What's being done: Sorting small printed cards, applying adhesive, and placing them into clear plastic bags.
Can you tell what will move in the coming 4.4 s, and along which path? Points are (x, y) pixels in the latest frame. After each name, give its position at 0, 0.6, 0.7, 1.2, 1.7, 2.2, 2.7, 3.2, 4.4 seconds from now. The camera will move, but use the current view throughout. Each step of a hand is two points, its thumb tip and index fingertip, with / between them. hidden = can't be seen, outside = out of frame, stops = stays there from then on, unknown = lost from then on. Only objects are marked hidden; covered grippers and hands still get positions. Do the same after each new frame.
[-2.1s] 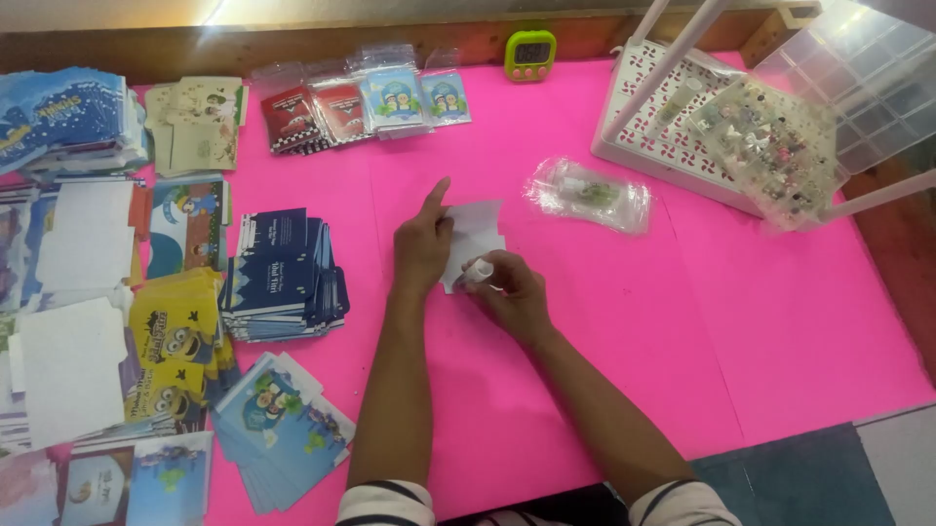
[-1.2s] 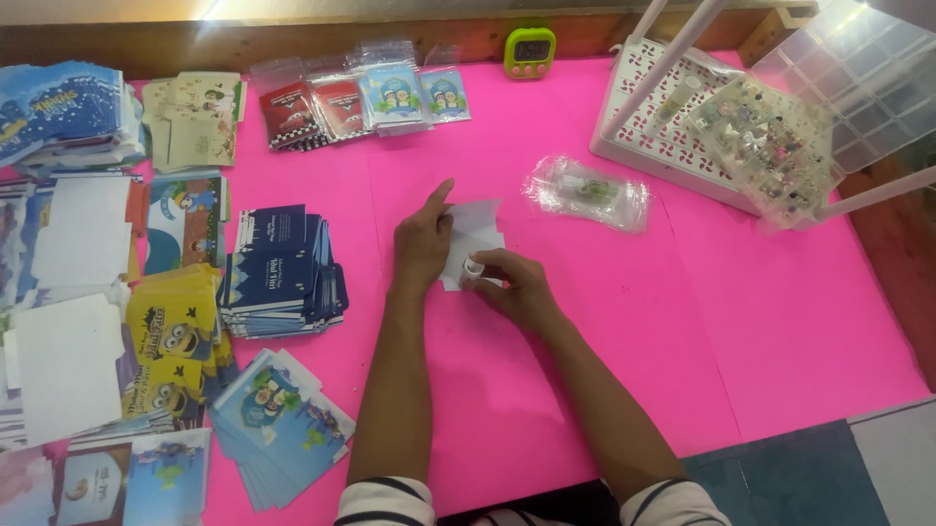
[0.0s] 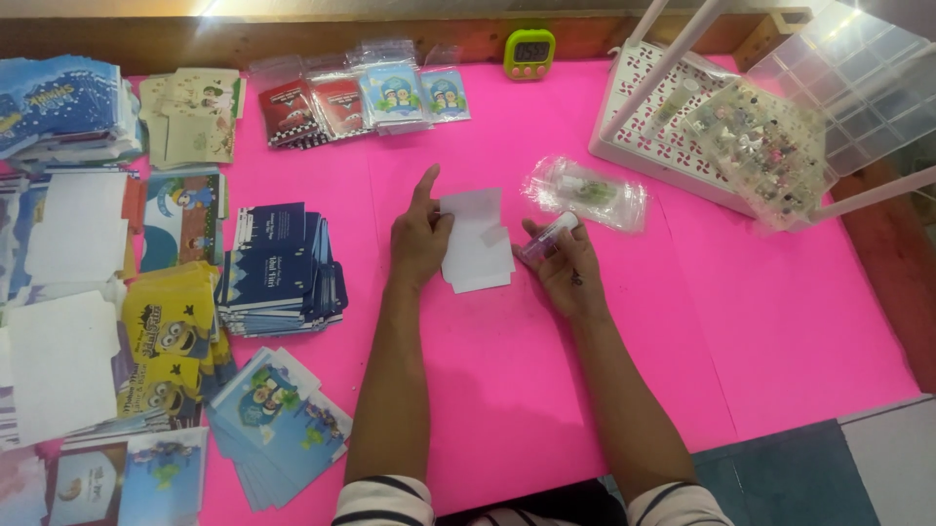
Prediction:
blue cartoon card envelope with white inside: (475, 240) (485, 236) (486, 236) (482, 233) (487, 261) (505, 233) (514, 251) (533, 251) (525, 244)
purple glue stick: (547, 238) (540, 237) (538, 237) (551, 234) (529, 278) (543, 245) (563, 225) (568, 223) (513, 275)
left hand: (443, 218)/(434, 168) (501, 253)/(471, 168) (497, 252)/(471, 169) (466, 227)/(414, 163) (484, 244)/(462, 167) (472, 228)/(459, 174) (475, 233)/(488, 197) (529, 306)/(531, 220) (492, 265)/(507, 217)
right hand: (562, 231)/(565, 220) (553, 233)/(560, 217) (553, 231)/(559, 217) (563, 228)/(568, 215) (528, 266)/(514, 235) (544, 234)/(536, 225) (564, 224)/(584, 211) (574, 222)/(592, 211) (499, 292)/(506, 267)

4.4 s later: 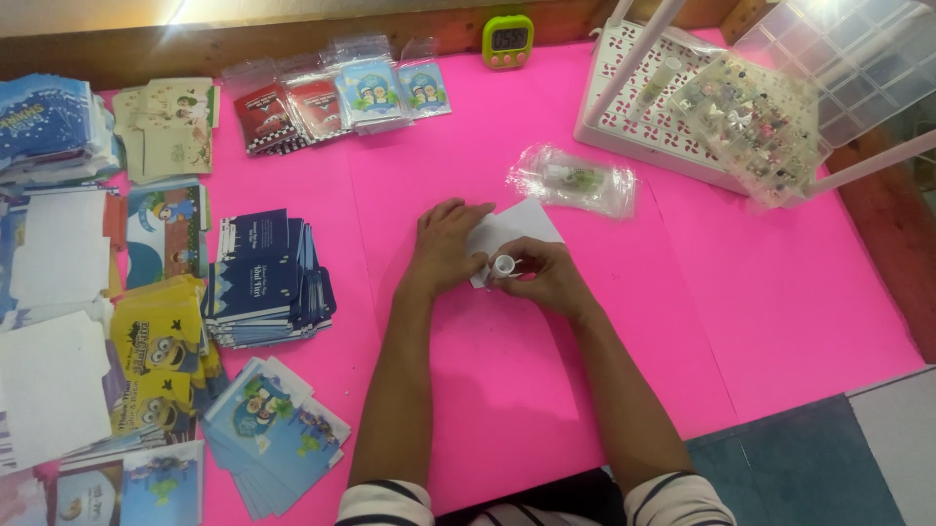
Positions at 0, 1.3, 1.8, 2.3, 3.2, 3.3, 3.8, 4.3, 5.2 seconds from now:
purple glue stick: (500, 269) (570, 228) (602, 213) stops
left hand: (481, 259)/(493, 210) (480, 249)/(486, 207) (517, 296)/(515, 215) (509, 288)/(515, 215) (434, 230)/(427, 196) (437, 235)/(427, 194) (500, 267)/(484, 199) (492, 271)/(485, 204) (449, 236)/(446, 178)
right hand: (486, 287)/(492, 262) (563, 242)/(566, 209) (582, 223)/(616, 177) (516, 269)/(528, 243) (501, 264)/(504, 262) (498, 260)/(503, 259) (498, 258)/(501, 255) (503, 257)/(501, 255) (475, 273)/(488, 249)

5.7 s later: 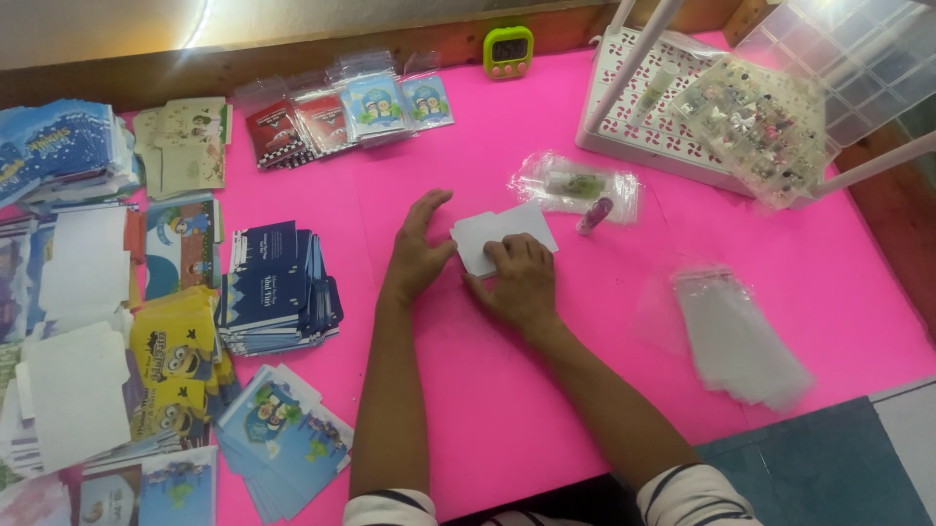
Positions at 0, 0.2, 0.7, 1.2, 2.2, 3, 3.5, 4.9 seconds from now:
blue cartoon card envelope with white inside: (500, 237) (502, 236) (503, 236) (501, 235) (500, 239) (490, 244) (479, 245) (482, 244)
left hand: (447, 245)/(451, 191) (455, 255)/(467, 202) (469, 259)/(468, 211) (455, 231)/(453, 205) (475, 248)/(469, 216) (474, 244)/(468, 217) (464, 239)/(464, 211) (472, 241)/(493, 228)
right hand: (466, 275)/(489, 252) (479, 269)/(489, 250) (484, 269)/(487, 252) (484, 274)/(488, 250) (485, 269)/(517, 223) (523, 266)/(512, 225) (502, 258)/(499, 236) (500, 247)/(504, 240)

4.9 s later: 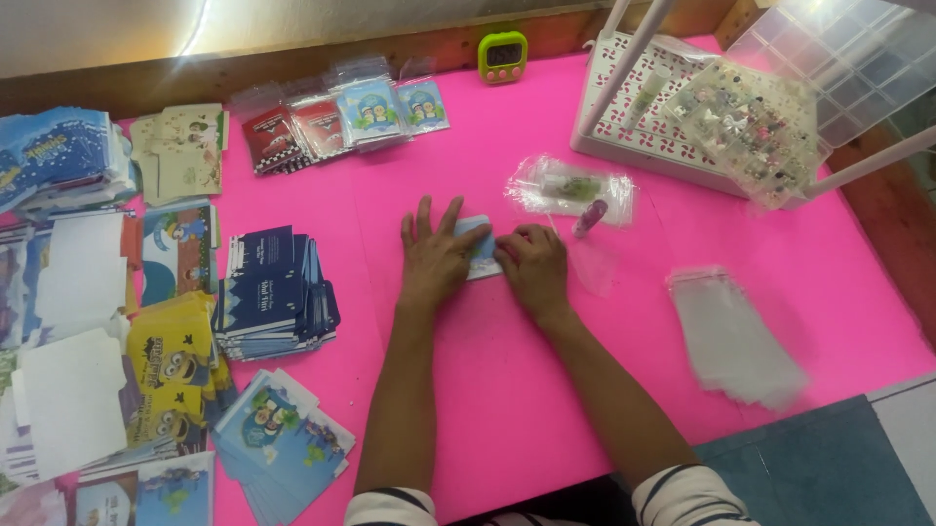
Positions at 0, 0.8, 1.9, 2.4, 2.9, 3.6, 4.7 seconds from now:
blue cartoon card envelope with white inside: (478, 247) (479, 247) (471, 252) (468, 259) (467, 254) (466, 236) (452, 233)
single clear plastic bag: (585, 263) (585, 263) (585, 263) (585, 263) (585, 263) (585, 263) (519, 276)
left hand: (469, 244)/(489, 232) (472, 252)/(489, 224) (479, 262)/(461, 219) (476, 266)/(463, 224) (444, 237)/(444, 234) (450, 230)/(421, 185) (446, 237)/(455, 225)
right hand: (497, 251)/(500, 243) (498, 267)/(499, 244) (498, 264)/(493, 249) (488, 270)/(487, 245) (493, 262)/(489, 242) (486, 270)/(478, 253) (504, 260)/(514, 256)

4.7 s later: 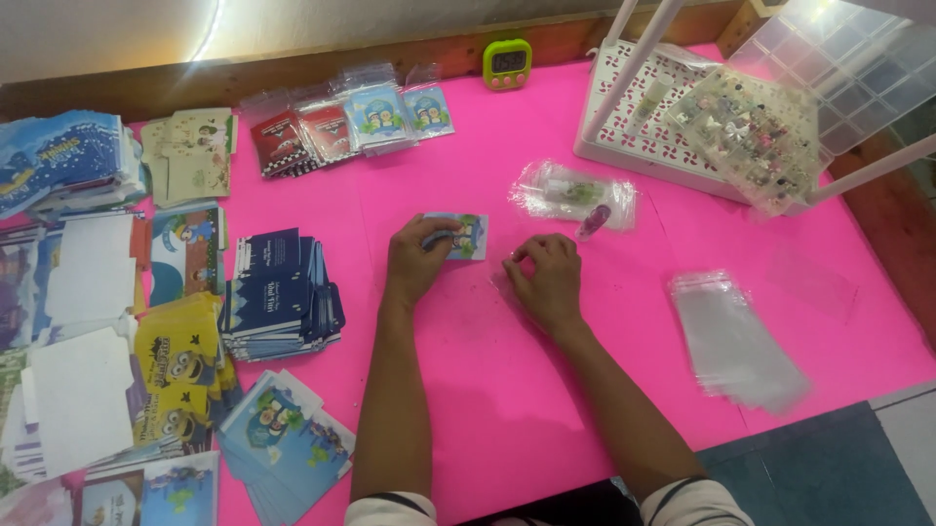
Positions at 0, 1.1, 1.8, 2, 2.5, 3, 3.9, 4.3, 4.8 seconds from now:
blue cartoon card envelope with white inside: (456, 237) (473, 249) (456, 230) (469, 236) (483, 242) (456, 223) (466, 230) (467, 231) (478, 257)
single clear plastic bag: (524, 278) (508, 301) (513, 294) (511, 294) (511, 277) (504, 274) (508, 290) (512, 293) (507, 297)
left hand: (450, 241)/(459, 229) (471, 243)/(469, 243) (456, 232)/(454, 216) (464, 245)/(467, 234) (484, 251)/(483, 242) (444, 228)/(408, 185) (451, 234)/(433, 193) (451, 235)/(434, 193) (464, 254)/(460, 203)
right hand: (507, 263)/(517, 259) (501, 264)/(505, 255) (500, 264)/(505, 256) (499, 255)/(500, 245) (494, 256)/(488, 231) (512, 260)/(510, 251) (508, 260)/(505, 259) (509, 273)/(510, 268) (501, 266)/(503, 263)

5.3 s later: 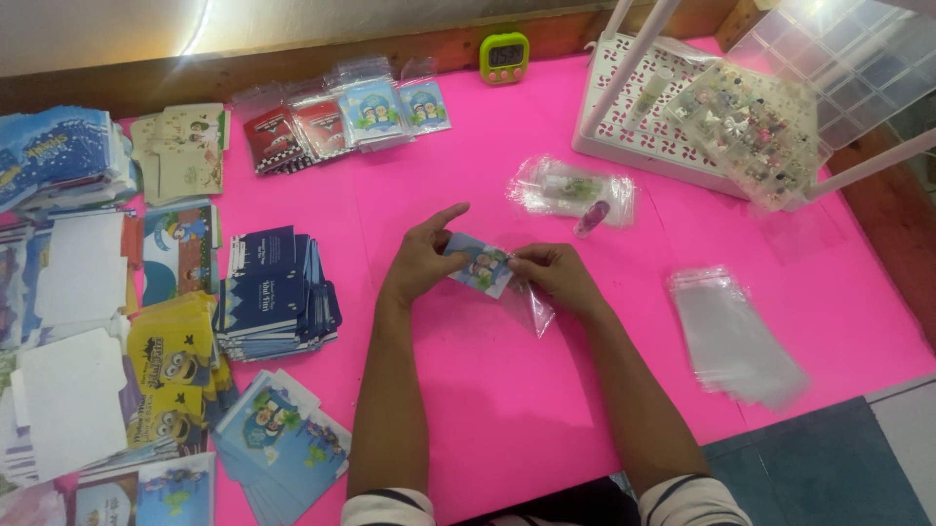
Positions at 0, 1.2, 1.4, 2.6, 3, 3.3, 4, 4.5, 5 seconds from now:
blue cartoon card envelope with white inside: (480, 266) (493, 284) (494, 285) (492, 277) (491, 275) stops
single clear plastic bag: (521, 295) (497, 296) (497, 294) (489, 274) (489, 271) (487, 271) (484, 256) stops
stack of clear plastic bags: (733, 339) (733, 339) (733, 339) (712, 330) (692, 329) (668, 295) (635, 173) (614, 170) (616, 161)
left hand: (465, 261)/(468, 210) (485, 263)/(482, 249) (485, 265)/(485, 246) (477, 247)/(477, 247) (479, 248)/(479, 242) (477, 249)/(475, 242) (469, 230)/(455, 189) (550, 206)/(561, 181) (545, 176)/(554, 171)
right hand: (506, 265)/(502, 258) (493, 255)/(493, 238) (502, 247)/(501, 244) (688, 320)/(754, 299) (663, 323)/(726, 305) (647, 290)/(690, 276) (614, 183)/(645, 152) (595, 177)/(619, 136) (603, 168)/(626, 129)

